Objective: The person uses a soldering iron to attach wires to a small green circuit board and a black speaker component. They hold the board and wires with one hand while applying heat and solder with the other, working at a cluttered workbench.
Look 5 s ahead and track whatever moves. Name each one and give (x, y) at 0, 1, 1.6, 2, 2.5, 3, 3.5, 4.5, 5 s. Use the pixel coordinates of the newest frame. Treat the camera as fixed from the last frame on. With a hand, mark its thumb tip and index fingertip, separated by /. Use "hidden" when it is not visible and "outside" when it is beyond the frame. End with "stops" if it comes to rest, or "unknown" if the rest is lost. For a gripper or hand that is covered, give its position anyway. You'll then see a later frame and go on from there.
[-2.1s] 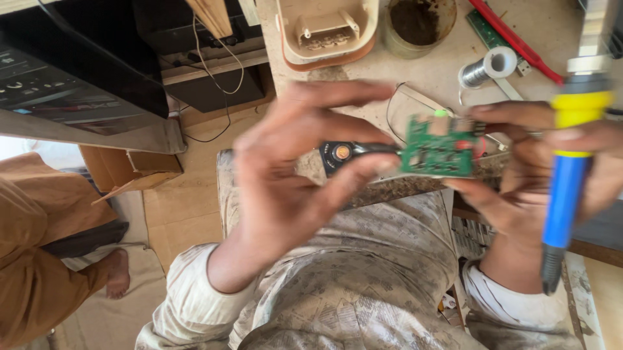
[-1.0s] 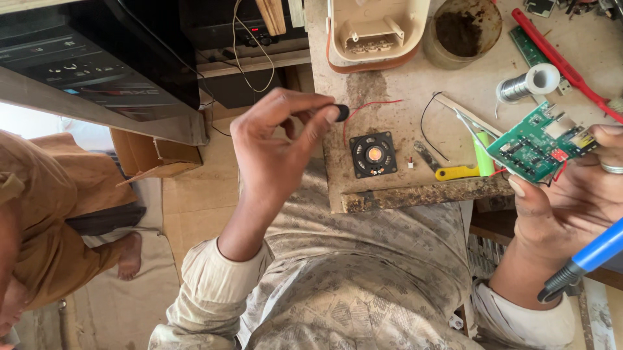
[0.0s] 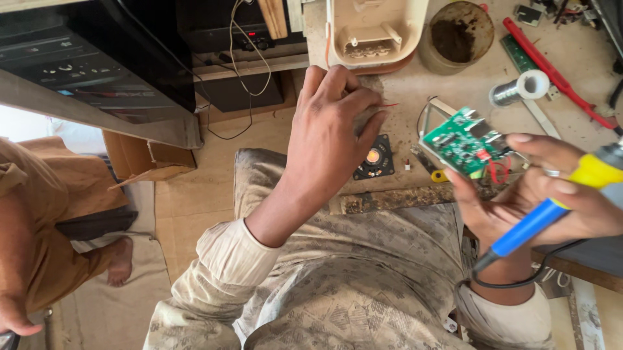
green circuit board assembly: (463, 142) (461, 144) (494, 151) (485, 146) (470, 155) (480, 151) (479, 153) (461, 162) (460, 161)
blue and yellow soldering iron: (584, 177) (550, 199) (572, 209) (554, 203) (574, 158) (588, 165) (585, 163) (567, 161) (571, 166)
thin red wire: (382, 106) (407, 193) (444, 172) (469, 157) (478, 154) (418, 177) (426, 184) stops
left hand: (381, 116)/(377, 104) (399, 206)/(390, 185) (455, 176)/(440, 170) (453, 160)/(450, 155) (459, 160)/(456, 161) (413, 174)/(407, 172) (422, 183)/(411, 186) (420, 186)/(407, 183) (421, 180)/(413, 175)
right hand: (471, 156)/(546, 146) (430, 171)/(513, 197) (474, 177)/(586, 196) (468, 187)/(543, 201) (485, 165)/(559, 177) (508, 161)/(568, 178) (504, 164)/(567, 178) (488, 171)/(548, 180) (489, 174)/(552, 181)

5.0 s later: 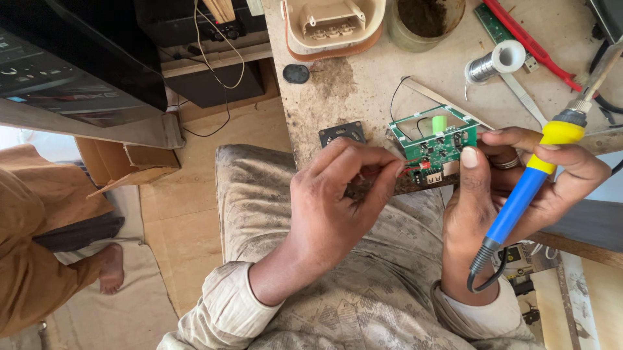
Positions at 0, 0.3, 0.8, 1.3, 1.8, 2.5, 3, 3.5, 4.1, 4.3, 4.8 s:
green circuit board assembly: (435, 144) (435, 144) (436, 148) (419, 147) stops
blue and yellow soldering iron: (557, 140) (556, 142) (553, 145) (557, 171) (504, 230) (456, 263) (455, 272) (445, 255) (426, 262) (425, 258) (423, 253)
thin red wire: (405, 166) (374, 176) (370, 173) (374, 176) (374, 184) (371, 188) (374, 190) (378, 191) (383, 192) stops
left hand: (396, 168)/(388, 164) (402, 166)/(387, 163) (405, 164)/(397, 157) (404, 165)/(394, 162) (398, 174)/(386, 171) (397, 175)/(382, 178) (399, 175)/(384, 180) (402, 180)/(390, 186) stops
right hand: (471, 155)/(537, 157) (470, 156)/(535, 160) (470, 157)/(534, 163) (487, 179)/(541, 184) (449, 218)/(483, 226) (467, 263)/(477, 238) (432, 260)/(454, 260) (440, 268)/(462, 275) (422, 268)/(440, 265) (418, 261)/(445, 265) (414, 252)/(439, 255)

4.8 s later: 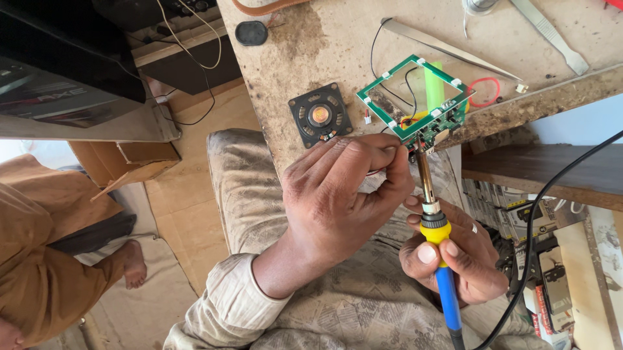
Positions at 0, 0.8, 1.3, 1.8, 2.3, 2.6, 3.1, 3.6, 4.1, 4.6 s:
blue and yellow soldering iron: (436, 234) (437, 237) (435, 236) (435, 237) (435, 238) (437, 239) (436, 238) (449, 248) (452, 246) (485, 246)
right hand: (425, 233)/(455, 237) (424, 236)/(459, 240) (425, 233)/(459, 233) (424, 239)/(461, 243) (428, 244)/(465, 250) (424, 233)/(453, 228) (422, 233)/(457, 234) (428, 245)/(470, 251) (467, 254)/(445, 221) (468, 239)/(491, 231)

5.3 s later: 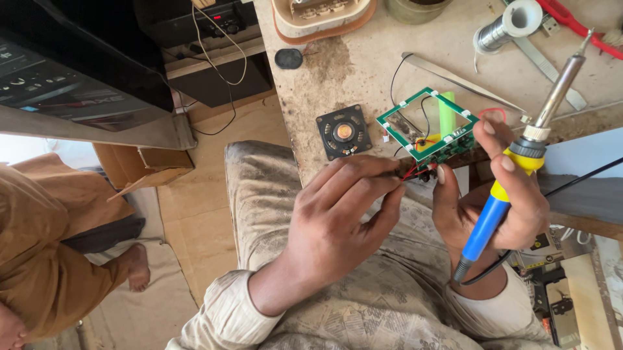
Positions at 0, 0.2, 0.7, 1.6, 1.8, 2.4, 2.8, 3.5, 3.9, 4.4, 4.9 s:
blue and yellow soldering iron: (519, 167) (523, 167) (558, 181) outside (621, 254) (544, 253) (553, 253) (569, 250) (593, 267) (583, 260) (571, 275)
thin black wire: (391, 88) (391, 88) (403, 58) (378, 274) (377, 302) (448, 273) (448, 259) (404, 217) (380, 194) (376, 195) (373, 197)
left hand: (399, 189)/(392, 181) (360, 182)/(360, 178) (405, 66)/(380, 59) (451, 170)/(437, 163) (443, 224)/(439, 211) (440, 287)/(429, 277) (433, 269)/(428, 256) (412, 238)/(404, 231) (404, 183)/(395, 179) (405, 185)/(400, 174) (403, 180)/(397, 171)
right hand: (439, 162)/(501, 161) (445, 162)/(505, 163) (480, 177)/(545, 178) (538, 227)/outside (582, 237)/(617, 153) (542, 273)/(474, 254) (506, 241)/(464, 219) (549, 282)/(597, 261) (585, 311)/(611, 266) (577, 304)/(594, 264) (564, 296)/(612, 274)

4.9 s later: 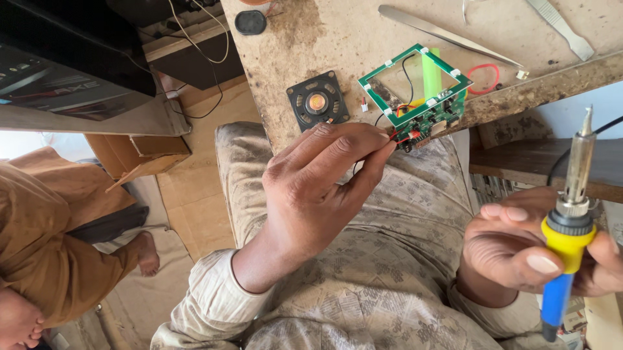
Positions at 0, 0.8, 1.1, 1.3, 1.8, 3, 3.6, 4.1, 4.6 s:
blue and yellow soldering iron: (567, 239) (591, 128) (575, 131) (566, 133) (553, 132) stops
right hand: (559, 261)/(612, 237) (622, 145)/(579, 140) (621, 155)/(588, 128) (612, 170)/(583, 134) (592, 160)/(573, 128) (581, 160)/(573, 129) stops

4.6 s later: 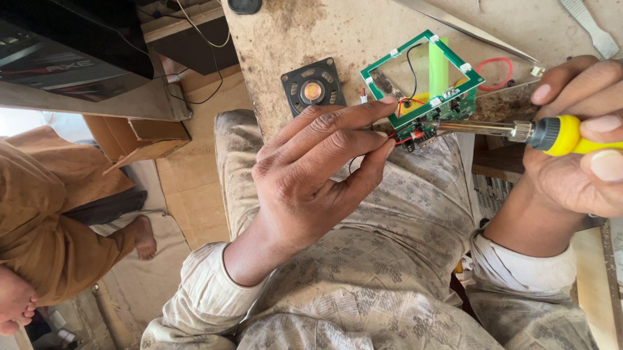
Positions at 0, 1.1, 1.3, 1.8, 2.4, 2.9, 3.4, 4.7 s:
blue and yellow soldering iron: (565, 135) (565, 136) (563, 136) (568, 138) (563, 136) (564, 137) (594, 141) (605, 38)
right hand: (598, 165)/(591, 128) (595, 168)/(588, 131) (596, 166)/(588, 131) (599, 166)/(582, 135) (593, 166)/(587, 131) (595, 167)/(589, 131) outside/(612, 135) outside/(616, 50)

